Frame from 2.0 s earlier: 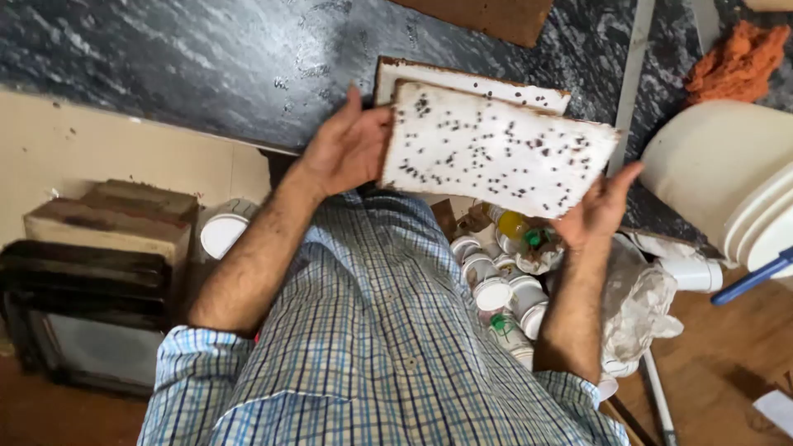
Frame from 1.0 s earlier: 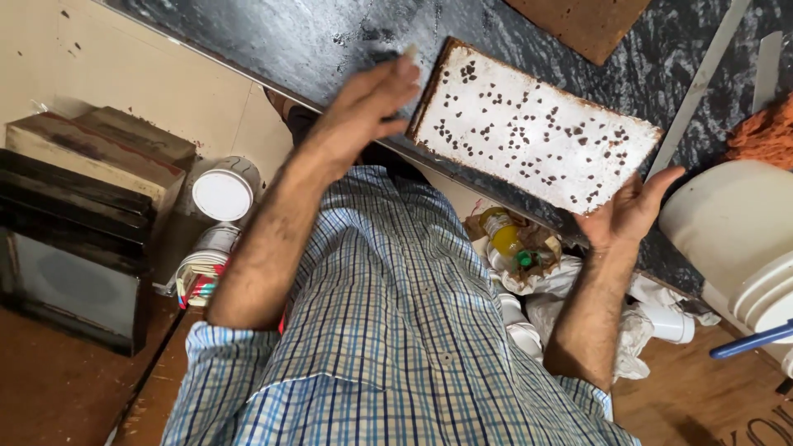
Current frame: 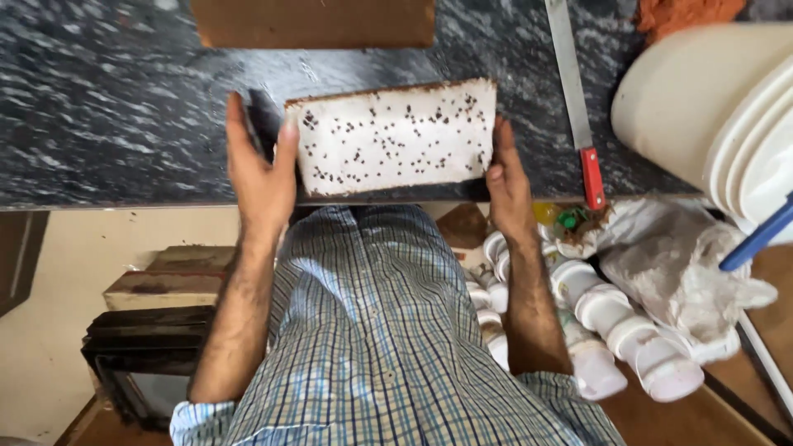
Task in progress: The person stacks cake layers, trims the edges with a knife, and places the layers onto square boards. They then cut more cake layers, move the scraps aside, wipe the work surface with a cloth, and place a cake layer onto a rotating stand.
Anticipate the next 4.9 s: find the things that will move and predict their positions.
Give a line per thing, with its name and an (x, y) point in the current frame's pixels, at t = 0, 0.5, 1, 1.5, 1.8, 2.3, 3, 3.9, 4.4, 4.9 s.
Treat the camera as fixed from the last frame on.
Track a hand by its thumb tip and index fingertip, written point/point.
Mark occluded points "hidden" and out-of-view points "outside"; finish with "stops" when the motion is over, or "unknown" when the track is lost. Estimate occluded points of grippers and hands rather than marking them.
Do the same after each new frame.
white frosted cake layer with chocolate chips: (393, 139) (290, 129) (290, 129) (290, 129) (290, 129) (290, 129) hidden hidden hidden hidden
rectangular brown cake layer: (316, 22) (335, 16) (355, 32) (412, 137) (408, 136) (412, 139) (415, 135) (424, 130) (426, 120) (426, 120)
left hand: (290, 128)/(233, 99) (258, 10)/(208, 6) (257, 13)/(264, 4) (327, 149)/(323, 138) (322, 146)/(294, 131) (350, 157)/(298, 132) (363, 149)/(294, 120) (455, 137)/(434, 88) (460, 172)/(434, 106) (395, 215)/(343, 143)
right hand: (492, 167)/(506, 123) (432, 9)/outside (419, 2)/outside (486, 135)/(490, 99) (480, 136)/(485, 103) (478, 140)/(486, 106) (491, 136)/(515, 111) (427, 199)/(462, 135) (544, 111)/(535, 52) (380, 80)/(359, 48)

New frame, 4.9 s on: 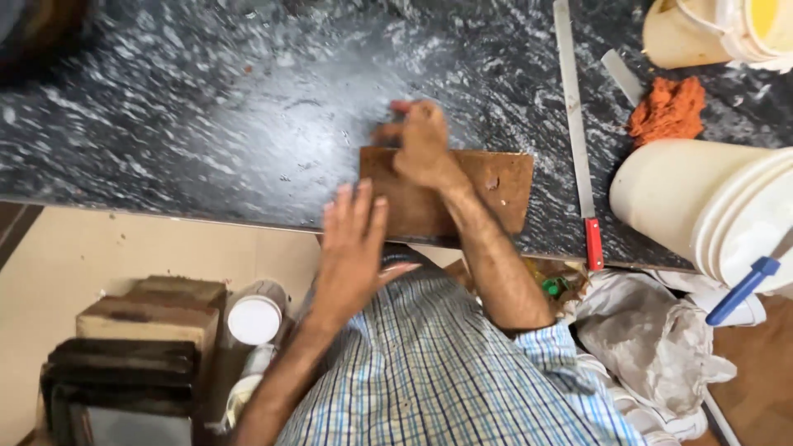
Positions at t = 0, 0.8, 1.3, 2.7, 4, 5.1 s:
rectangular brown cake layer: (446, 193) (446, 193) (431, 186) (441, 200) (437, 198) (415, 191)
long red-handled knife: (577, 130) (577, 130) (577, 130) (577, 130) (546, 144) (514, 190)
left hand: (413, 270)/(377, 201) (271, 264)/(245, 233) (498, 259)/(526, 237) (413, 208)/(381, 167) (473, 190)/(452, 152) (431, 250)/(430, 164)
right hand: (409, 150)/(395, 121) (389, 87)/(381, 87) (560, 245)/(570, 242) (499, 228)/(532, 204) (556, 239)/(589, 222) (489, 277)/(489, 276)

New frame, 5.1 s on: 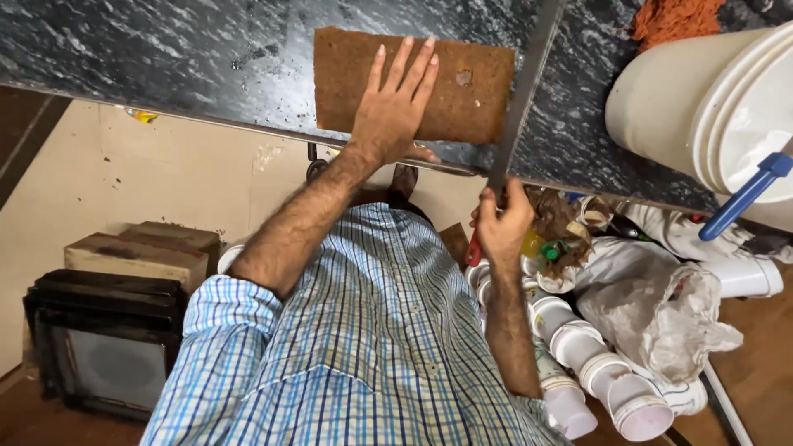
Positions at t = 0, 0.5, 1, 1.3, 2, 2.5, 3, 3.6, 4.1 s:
long red-handled knife: (520, 111) (433, 116) stops
left hand: (429, 163)/(430, 58) (400, 106)/(421, 67) (393, 106)/(424, 67) (400, 105)/(425, 70) (409, 113)/(427, 67) (338, 95)/(321, 51) (313, 80)/(323, 47) (292, 79)/(316, 45) (293, 93)/(313, 55)
right hand: (490, 189)/(491, 191) (423, 172)/(429, 173) (418, 167)/(425, 169) (420, 166)/(426, 169) (420, 170)/(427, 171) (421, 167)/(427, 174) (422, 169)/(428, 171) stops

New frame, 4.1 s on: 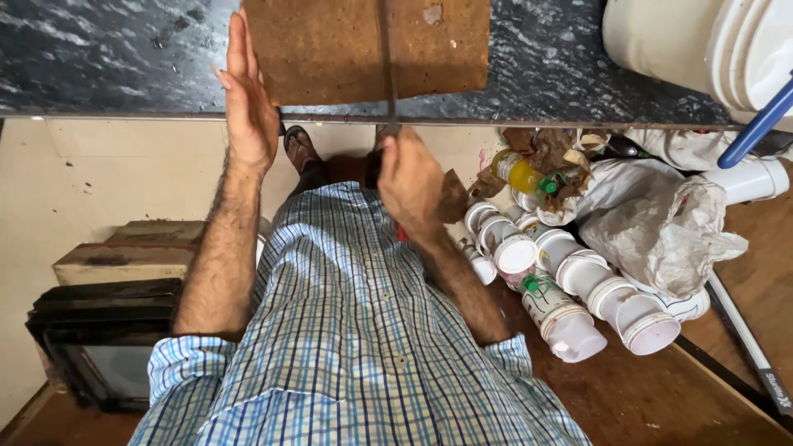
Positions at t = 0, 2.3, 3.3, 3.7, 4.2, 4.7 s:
rectangular brown cake layer: (365, 40) (365, 40) (365, 40) (365, 40) (365, 40) (335, 44)
long red-handled knife: (389, 72) (430, 4) stops
wooden-handled palette knife: hidden outside (346, 59) (347, 57) (338, 55) (382, 43)
right hand: (392, 138)/(398, 138) (465, 91)/(476, 70) (438, 71)/(382, 57) (408, 75)/(347, 62) (399, 68)/(338, 57) (436, 66)/(386, 55)

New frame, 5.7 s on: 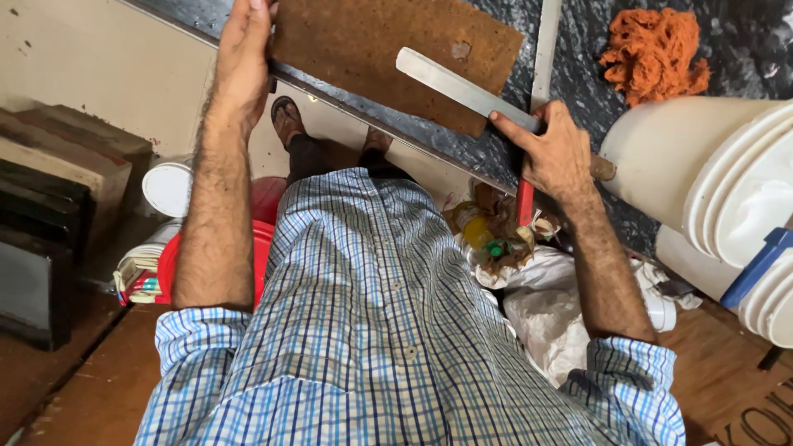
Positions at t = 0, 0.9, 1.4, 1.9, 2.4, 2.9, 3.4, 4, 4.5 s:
wooden-handled palette knife: (498, 111) (518, 114) (499, 107) (496, 108) (568, 79) (573, 145) (479, 142) (475, 147) (471, 150)
left hand: (257, 3)/outside (244, 6)/outside (236, 8)/outside (240, 13)/outside (293, 44)/outside (430, 154)/(467, 79) (452, 146)/(487, 86) (459, 146)/(481, 90) (454, 145)/(473, 93)
right hand: (527, 142)/(495, 115) (534, 155)/(507, 120) (522, 136)/(489, 114) (515, 133)/(485, 113) (563, 127)/(565, 88) (514, 194)/(520, 184) (440, 194)/(454, 189) stops

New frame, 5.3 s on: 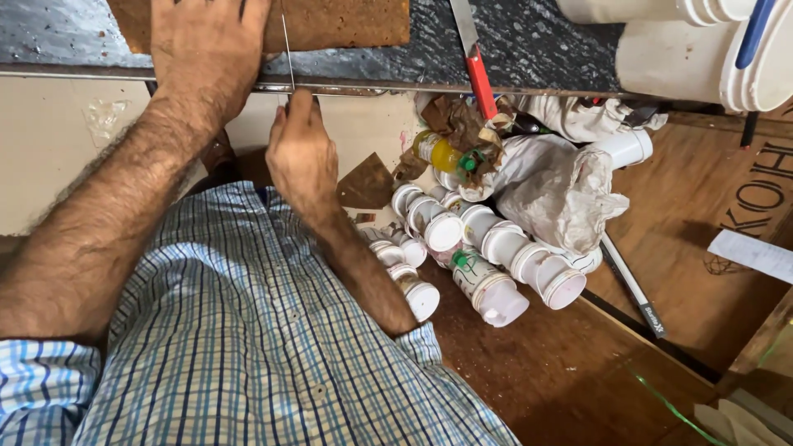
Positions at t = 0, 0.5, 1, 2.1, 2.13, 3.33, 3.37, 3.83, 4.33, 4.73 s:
wooden-handled palette knife: (289, 52) (287, 54) (290, 105) outside outside hidden hidden outside stops
thin square cake board: hidden hidden hidden hidden hidden hidden hidden hidden (308, 97) (248, 182)
left hand: (241, 33)/outside (231, 30)/outside (144, 27)/outside outside outside outside outside (126, 179)/(109, 148) (169, 215)/(160, 192) (212, 205)/(228, 190)
right hand: (279, 117)/(295, 108) (281, 115)/(294, 110) (300, 199)/(316, 188) (484, 32)/(503, 1) (487, 23)/outside (296, 2)/outside (296, 2)/outside (290, 72)/(296, 70) (303, 101)/(314, 105) (295, 176)/(279, 174)

